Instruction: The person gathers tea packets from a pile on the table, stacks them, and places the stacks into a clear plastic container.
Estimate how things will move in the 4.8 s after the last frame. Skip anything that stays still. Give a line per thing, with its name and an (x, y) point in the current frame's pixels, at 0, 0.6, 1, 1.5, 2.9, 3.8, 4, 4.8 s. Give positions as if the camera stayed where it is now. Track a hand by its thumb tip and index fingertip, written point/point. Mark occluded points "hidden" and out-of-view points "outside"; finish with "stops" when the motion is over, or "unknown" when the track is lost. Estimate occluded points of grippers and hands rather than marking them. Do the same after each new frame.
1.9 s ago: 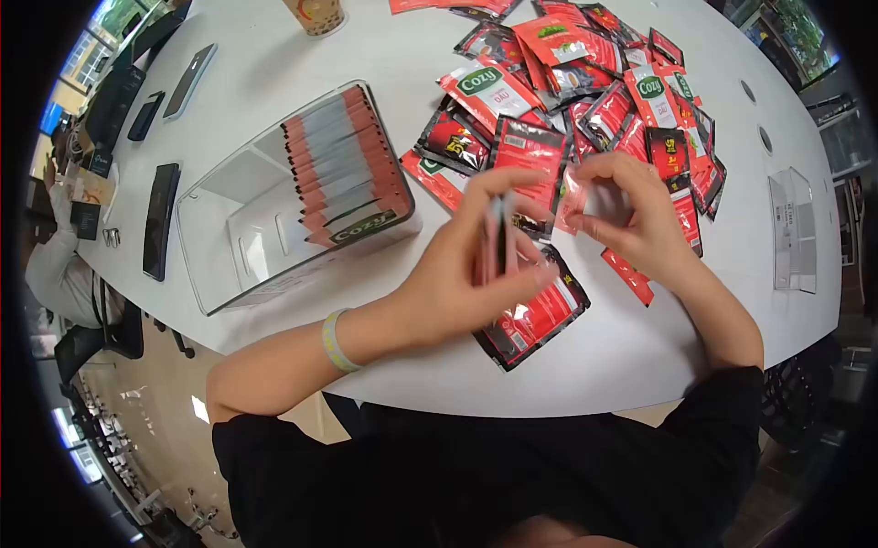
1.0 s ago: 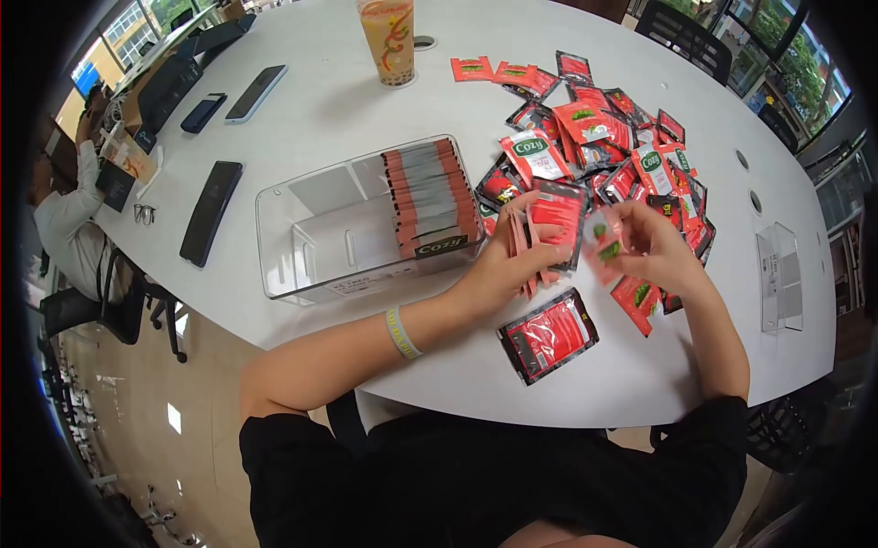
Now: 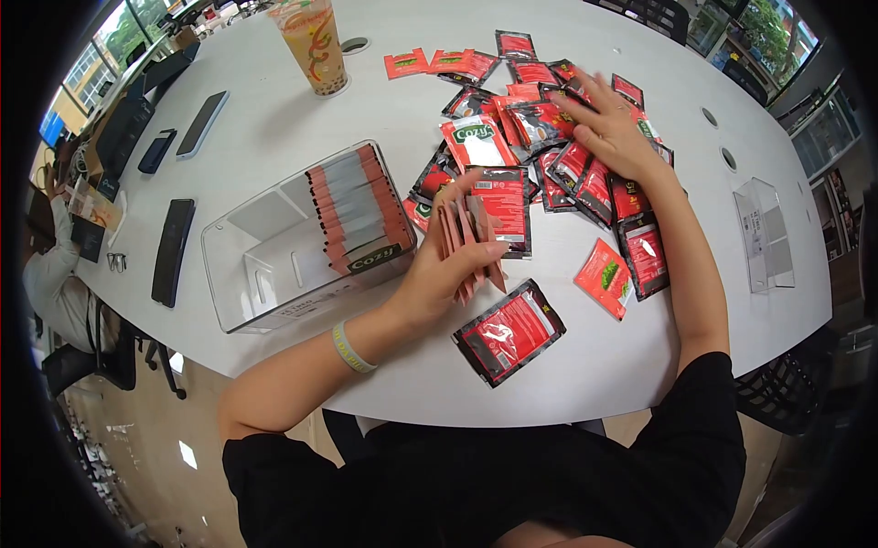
stack of pink Cozy tea packets: (468, 241) (472, 249) (476, 254) (483, 257) (485, 255) stops
black and red coffee sachet: hidden hidden hidden hidden (613, 99) (658, 91) (633, 95) hidden
left hand: (496, 242)/(468, 177) (514, 272)/(480, 211) (515, 274)/(488, 201) (520, 289)/(496, 198) (519, 287)/(497, 200) (513, 275)/(489, 188) stops
right hand: (571, 125)/(569, 100) (578, 122)/(575, 102) (585, 113)/(596, 105) (560, 128)/(560, 105) (591, 123)/(602, 101) (664, 95)/(663, 73) (661, 101)/(666, 81) (599, 123)/(612, 126)

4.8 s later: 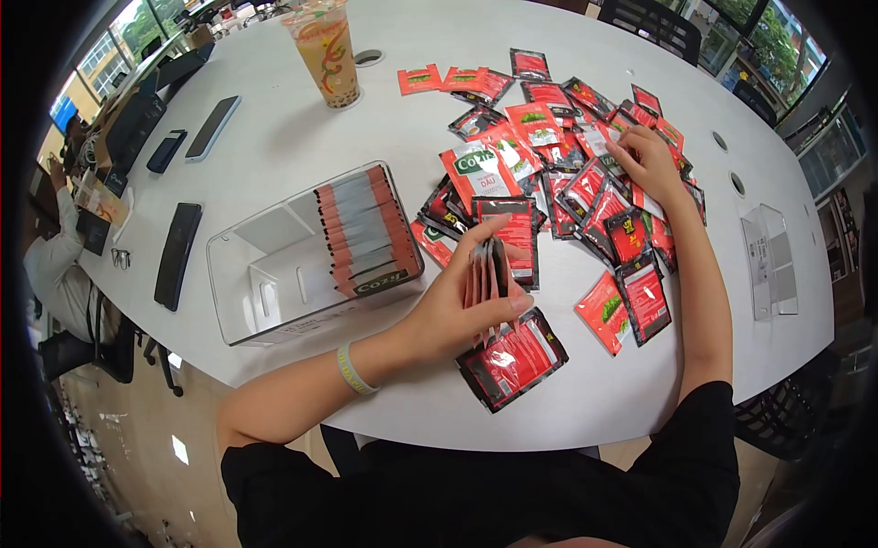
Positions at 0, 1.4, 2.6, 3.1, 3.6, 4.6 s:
stack of pink Cozy tea packets: (487, 278) (486, 282) (469, 275) (479, 280) (482, 287) (471, 275)
pink Cozy tea packet: hidden hidden (635, 167) (626, 128) (496, 285) (488, 272)
left hand: (517, 303)/(502, 219) (522, 311)/(508, 236) (512, 294)/(482, 198) (512, 295)/(492, 212) (505, 285)/(498, 219) (493, 284)/(491, 202)
right hand: (611, 148)/(623, 152) (627, 161)/(626, 143) (625, 180)/(639, 169) (624, 137)/(630, 113) (518, 339)/(494, 235) (610, 277)/(615, 231)

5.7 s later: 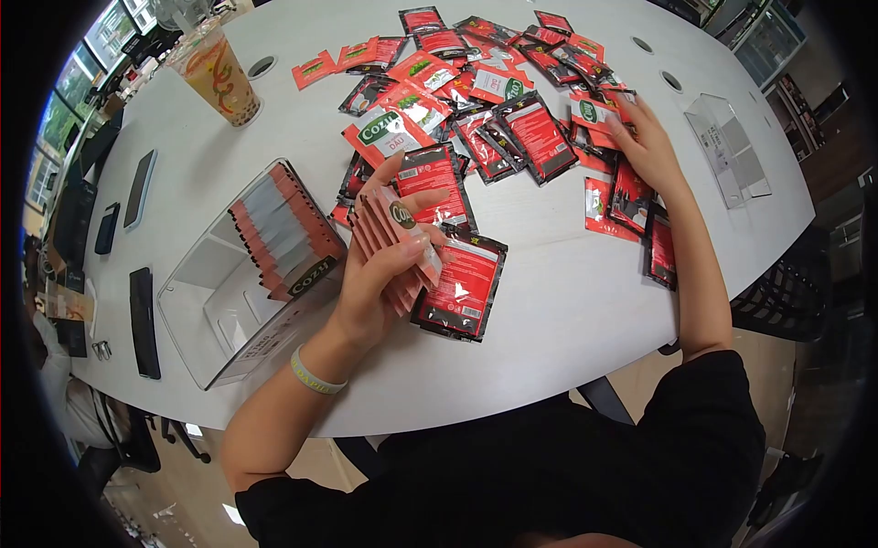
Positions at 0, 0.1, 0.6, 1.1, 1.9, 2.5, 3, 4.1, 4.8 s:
stack of pink Cozy tea packets: (395, 244) (397, 241) (394, 240) (395, 244) (403, 240) (412, 249) (426, 241) (433, 266) (477, 243)
red Cozy tea packet: (595, 115) (583, 117) (501, 184) stops
left hand: (414, 243)/(395, 164) (416, 242)/(393, 164) (412, 236)/(394, 162) (409, 239)/(392, 163) (422, 236)/(407, 170) (429, 249)/(414, 179) (442, 249)/(417, 167) (468, 298)/(402, 175) (491, 292)/(454, 223)
right hand: (609, 122)/(616, 95) (592, 136)/(603, 107) (576, 154)/(581, 112) (590, 141)/(609, 110) (560, 69)/(568, 53) (540, 50)/(552, 30) (587, 83)/(572, 49) (450, 307)/(390, 184) (465, 254)/(493, 188)

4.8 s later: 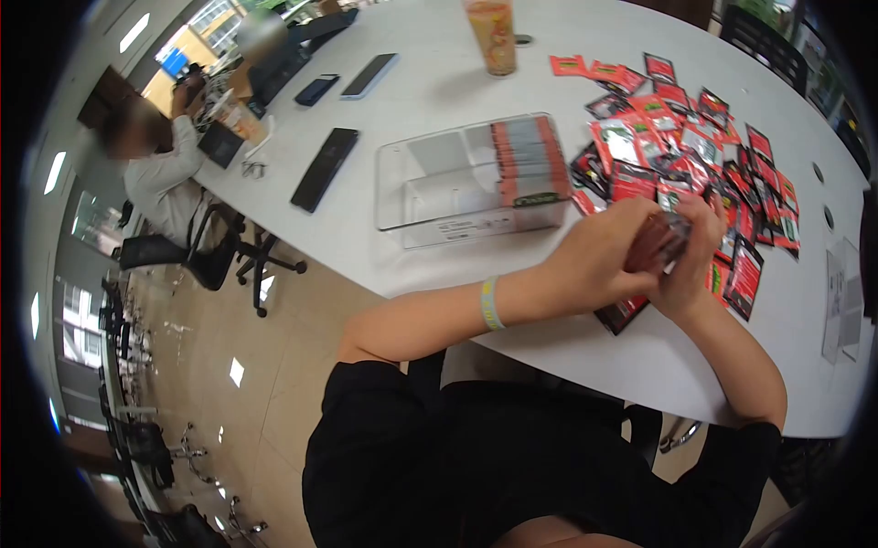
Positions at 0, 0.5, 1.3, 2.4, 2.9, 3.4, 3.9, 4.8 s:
stack of pink Cozy tea packets: (658, 242) (662, 253) (660, 229) (467, 167) stops
left hand: (654, 277)/(655, 215) (659, 291)/(656, 233) (640, 282)/(645, 214) (474, 191)/(436, 195) (476, 175)/(441, 195) (439, 178)/outside unknown
right hand: (646, 247)/(689, 204) (625, 257)/(697, 221) (626, 280)/(708, 241) (613, 276)/(649, 242) (607, 277)/(625, 227) (610, 274)/(599, 222) (609, 276)/(600, 224) (643, 223)/(643, 197)

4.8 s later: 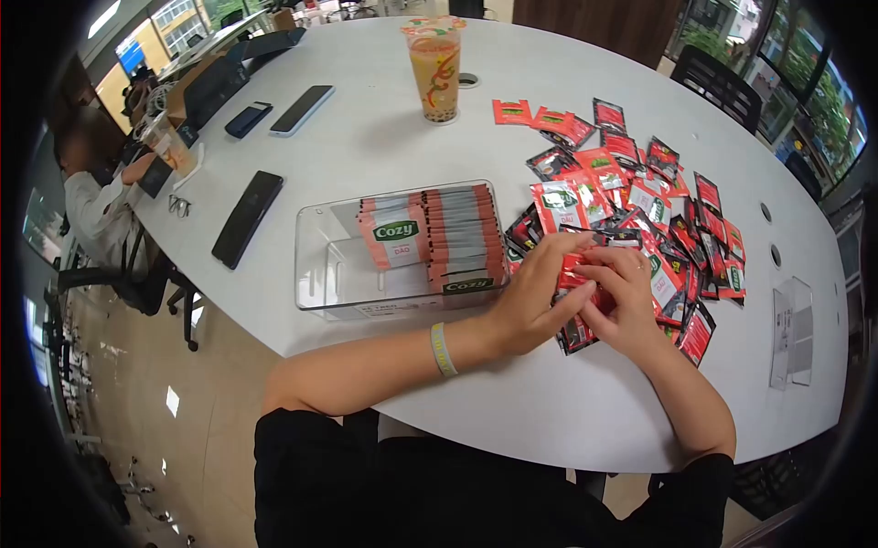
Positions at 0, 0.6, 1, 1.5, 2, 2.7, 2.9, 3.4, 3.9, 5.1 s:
stack of red Cozy tea packets: hidden (534, 117) (517, 118) (604, 149) (593, 273) (581, 301) (578, 299) (568, 297) (561, 311) (532, 284)
red Cozy tea packet: (561, 207) (561, 207) (561, 207) (561, 207) (561, 207) (561, 207) (561, 207) (561, 207) (561, 207) (577, 261)
left hand: (584, 295)/(587, 239) (591, 286)/(584, 235) (586, 286)/(577, 232) (585, 266)/(572, 229) (568, 255)/(587, 253) (574, 280)/(603, 276) (566, 276)/(600, 268) (547, 257)/(587, 259) (572, 288)/(594, 294) (561, 278)/(566, 253)
right hand: (584, 297)/(586, 272) (533, 133)/(530, 109) (529, 134)/(515, 123) (621, 178)/(616, 168) (608, 281)/(603, 265) (564, 333)/(598, 281) (564, 334)/(606, 277) (582, 330)/(583, 293) (564, 342)/(542, 339) (610, 347)/(614, 270)

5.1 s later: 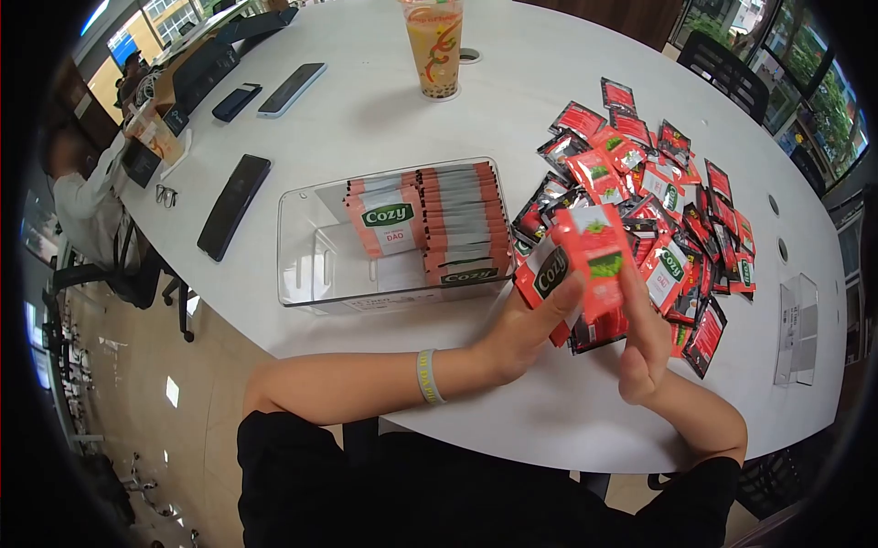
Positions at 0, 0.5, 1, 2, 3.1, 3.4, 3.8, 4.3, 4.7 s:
stack of red Cozy tea packets: (545, 278) (557, 279) (559, 268) (566, 274) (566, 280) (571, 280) (567, 280) (571, 263) (562, 262)
red Cozy tea packet: (595, 253) (565, 274) (565, 263) (572, 269) hidden hidden hidden hidden hidden
red Cozy tea packet: (598, 175) (598, 175) (598, 175) (603, 184) (584, 281) (582, 284) (563, 292) (564, 280) (556, 275)
red Cozy tea packet: (664, 189) (664, 189) (664, 189) (664, 189) (664, 189) (664, 189) (655, 180) (648, 173) (614, 260)
left hand: (578, 273)/(581, 243) (587, 296)/(588, 271) (596, 292)/(587, 259) (597, 293)/(593, 268) (590, 267)/(606, 274) (603, 284)/(604, 264) (598, 282)/(605, 263) (593, 269)/(601, 249) (563, 231)/(599, 243)
right hand: (629, 350)/(634, 264) (614, 264)/(603, 252) (604, 227)/(607, 212) (602, 237)/(613, 222) (610, 275)/(593, 261) (571, 336)/(580, 248) (620, 252)/(619, 203) (641, 169)/(638, 157) (665, 248)/(647, 239)

